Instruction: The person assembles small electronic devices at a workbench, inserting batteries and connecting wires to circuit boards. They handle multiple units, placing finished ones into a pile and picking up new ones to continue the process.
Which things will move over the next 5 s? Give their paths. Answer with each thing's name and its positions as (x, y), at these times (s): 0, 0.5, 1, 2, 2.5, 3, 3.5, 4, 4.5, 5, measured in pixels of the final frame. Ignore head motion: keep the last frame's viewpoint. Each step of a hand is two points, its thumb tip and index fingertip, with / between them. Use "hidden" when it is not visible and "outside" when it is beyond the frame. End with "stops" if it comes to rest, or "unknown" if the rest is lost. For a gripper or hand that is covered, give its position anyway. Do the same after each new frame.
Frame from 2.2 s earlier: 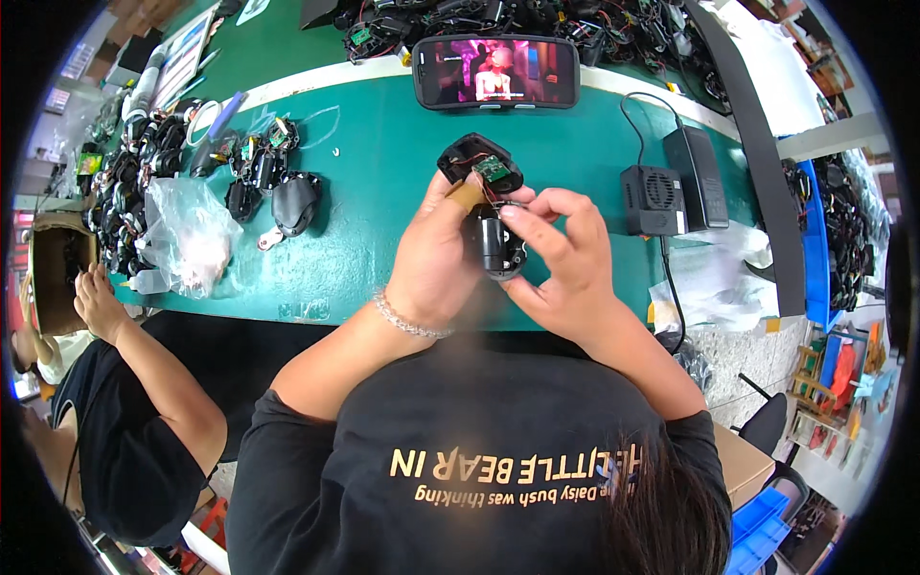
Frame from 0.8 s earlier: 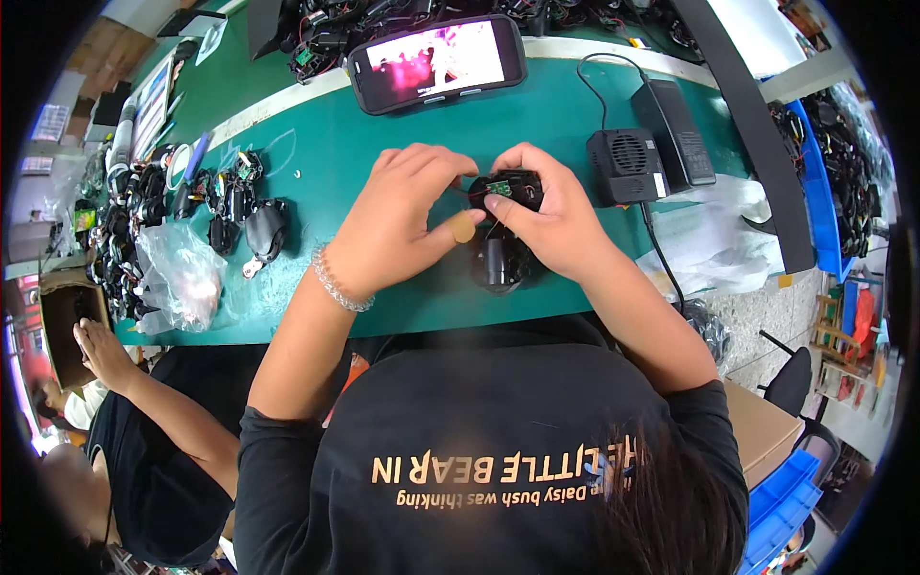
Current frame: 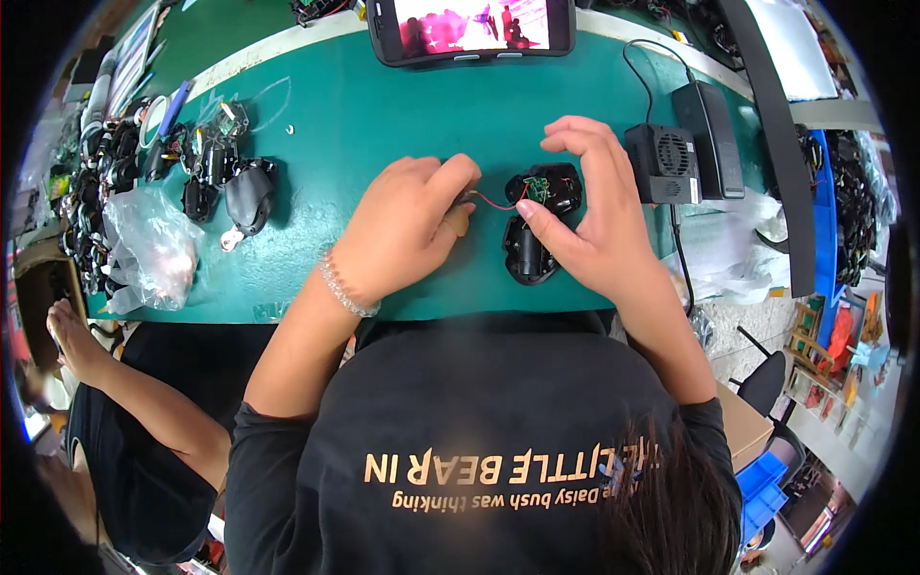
small silver battery with yellow tape: (463, 197) (485, 185) (504, 186) (543, 177) (553, 176) (555, 177) (571, 177) (538, 180) (540, 177) (545, 173)
left hand: (456, 213)/(465, 183) (485, 201)/(482, 181) (503, 202)/(496, 188) (514, 192)/(528, 164) (526, 190)/(536, 164) (528, 197)/(523, 159) (504, 207)/(502, 158) (501, 198)/(507, 159) (504, 187)/(514, 157) (506, 180)/(517, 157)
right hand: (533, 200)/(552, 149) (524, 194)/(525, 173) (518, 196)/(527, 177) (536, 187)/(549, 169) (547, 190)/(565, 173) (552, 187)/(561, 170) (580, 191)/(583, 172) (561, 182)/(557, 173) (567, 182)/(561, 174) (569, 182)/(566, 169)

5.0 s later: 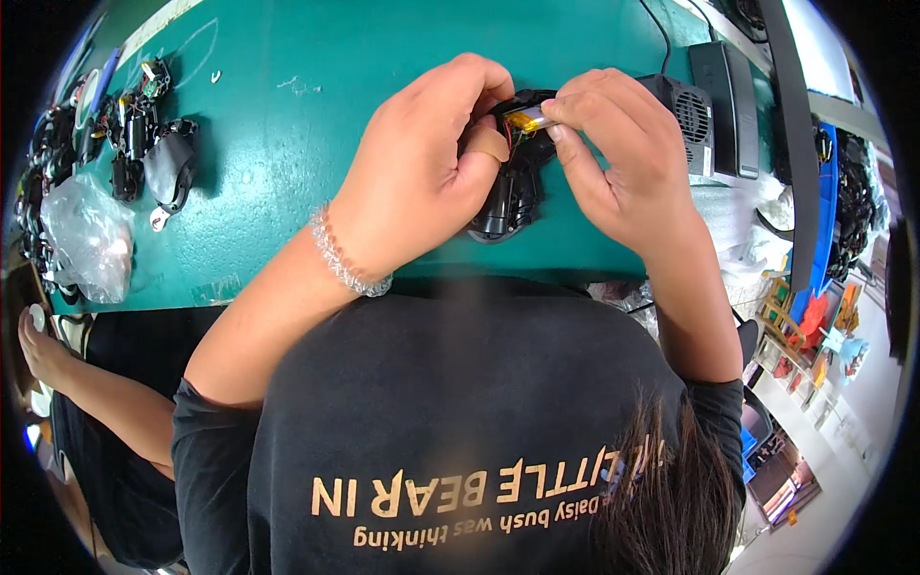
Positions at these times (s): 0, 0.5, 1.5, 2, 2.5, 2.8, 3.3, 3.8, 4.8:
open black plastic device housing with circuit board: (513, 164) (515, 164) (526, 165) (518, 166) (525, 149) (527, 157) (512, 166) (511, 160) (523, 146)
small silver battery with yellow tape: (532, 119) (533, 119) (526, 120) (541, 117) (556, 114) (544, 108) (537, 112) (536, 114) (546, 114)
left hand: (481, 126)/(497, 97) (478, 123)/(498, 96) (489, 119)/(508, 99) (491, 117)/(505, 100) (480, 119)/(502, 97) (495, 126)/(508, 102) (491, 121)/(513, 100) (489, 124)/(509, 105) (499, 137)/(487, 103)
right hand: (563, 133)/(562, 118) (566, 137)/(569, 122) (551, 139)/(544, 120) (541, 139)/(537, 118) (555, 127)/(565, 106) (548, 121)/(555, 104) (542, 126)/(549, 109) (535, 136)/(545, 114) (554, 125)/(561, 116)

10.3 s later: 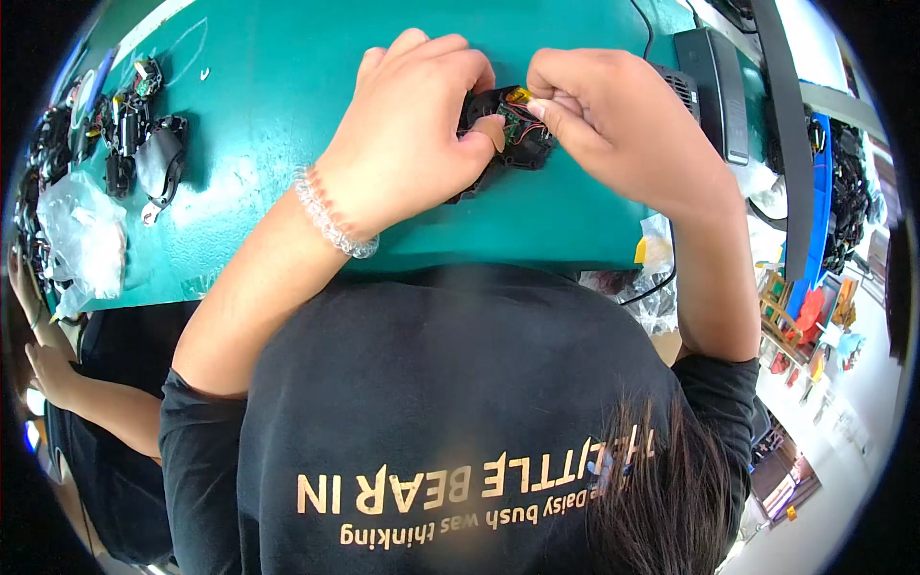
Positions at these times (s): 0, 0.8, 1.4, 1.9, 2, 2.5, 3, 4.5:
open black plastic device housing with circuit board: (507, 138) (507, 137) (503, 138) (494, 138) (493, 138) (514, 151) (513, 162) (522, 168)
small silver battery with yellow tape: (523, 96) (517, 99) (518, 102) (526, 111) (529, 117) (542, 139) (538, 143) (544, 149)
left hand: (484, 121)/(477, 92) (481, 128)/(477, 98) (480, 126)/(475, 98) (482, 127)/(474, 98) (483, 132)/(475, 102) (502, 145)/(499, 113) (505, 150)/(496, 116) (512, 156)/(500, 127)
right hand: (542, 103)/(564, 101) (532, 115)/(538, 102) (527, 118)/(531, 103) (527, 124)/(537, 115) (526, 129)/(539, 119) (552, 154)/(570, 148) (558, 164)/(569, 146) (568, 182)/(573, 154)

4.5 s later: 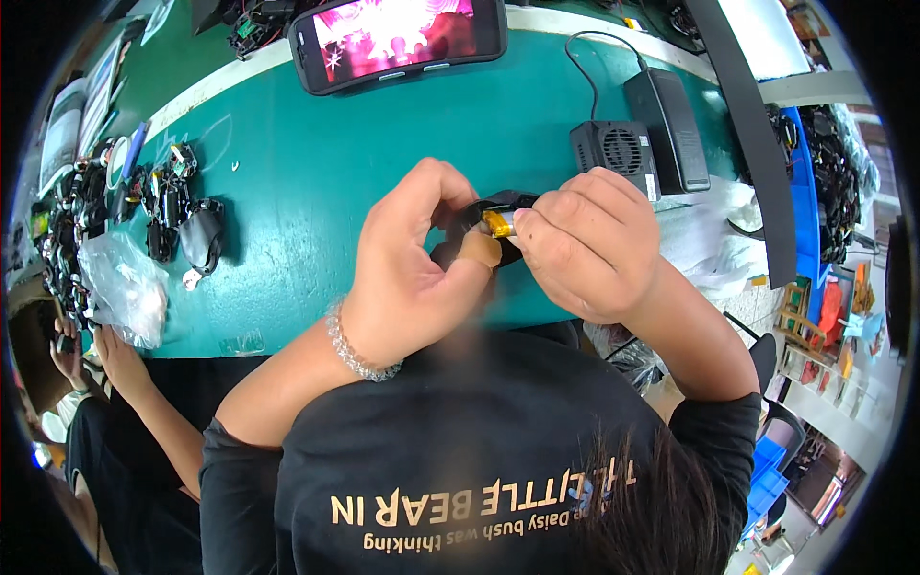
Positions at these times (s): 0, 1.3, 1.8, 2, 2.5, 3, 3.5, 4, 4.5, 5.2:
open black plastic device housing with circuit board: (489, 240) (490, 273) (488, 275) (489, 277) (494, 278) (496, 280) (498, 281) (489, 274) (492, 247) (489, 288)
small silver battery with yellow tape: (502, 223) (507, 219) (501, 219) (503, 221) (501, 219) (508, 229) (507, 232) (523, 221) (587, 171) (527, 232)
left hand: (482, 231)/(467, 210) (497, 238)/(478, 224) (485, 241)/(476, 223) (489, 243)/(477, 226) (488, 243)/(479, 228) (490, 248)/(479, 228) (496, 255)/(489, 230) (495, 244)/(481, 222) (483, 212)/(459, 202) (491, 253)/(473, 230)
right hand: (527, 246)/(522, 224) (524, 235)/(521, 213) (513, 237)/(514, 218) (514, 237)/(515, 223) (521, 239)/(518, 226) (525, 245)/(526, 230) (530, 247)/(527, 233) (525, 238)/(535, 215) (570, 191)/(577, 168) (537, 235)/(538, 220)

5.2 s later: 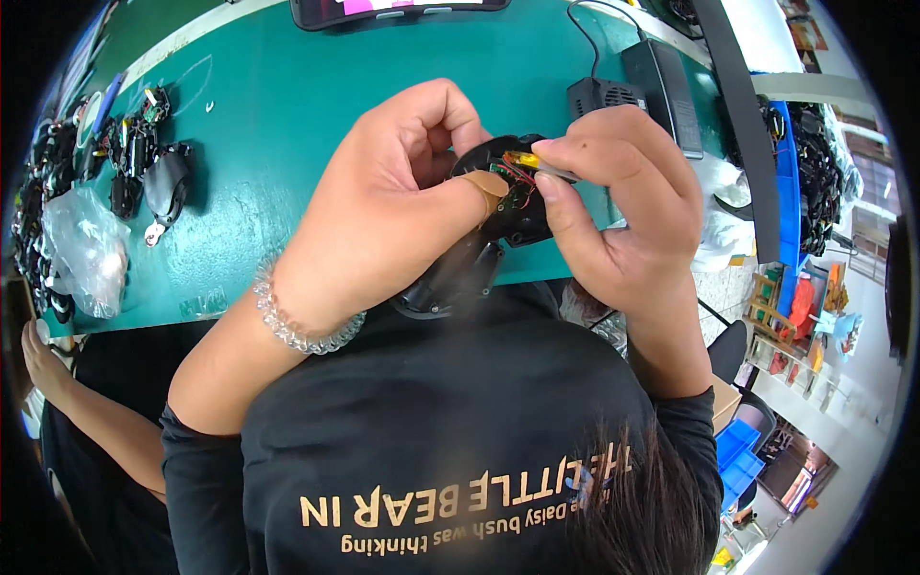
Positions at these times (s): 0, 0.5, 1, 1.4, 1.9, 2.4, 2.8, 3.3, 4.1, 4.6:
open black plastic device housing with circuit board: (490, 226) (492, 241) (494, 241) (495, 241) (493, 248) (485, 251) (497, 250) (545, 231) (435, 207) (439, 186)
small silver battery with yellow tape: (536, 164) (537, 172) (539, 173) (541, 173) (533, 180) (515, 175) (497, 174) (519, 194) (414, 154) (386, 97)
left hand: (494, 187)/(476, 160) (492, 199)/(489, 169) (510, 197)/(489, 170) (510, 198)/(489, 171) (500, 205)/(480, 179) (511, 210)/(485, 175) (520, 188)/(485, 163) (502, 206)/(475, 157) (408, 168)/(416, 149) (373, 111)/(366, 108)
right hand: (545, 171)/(551, 149) (543, 180)/(546, 157) (550, 181)/(551, 159) (550, 181)/(555, 158) (544, 190)/(542, 165) (530, 189)/(538, 172) (518, 197)/(532, 178) (525, 215)/(581, 156) (436, 159)/(453, 140) (477, 146)/(497, 96)

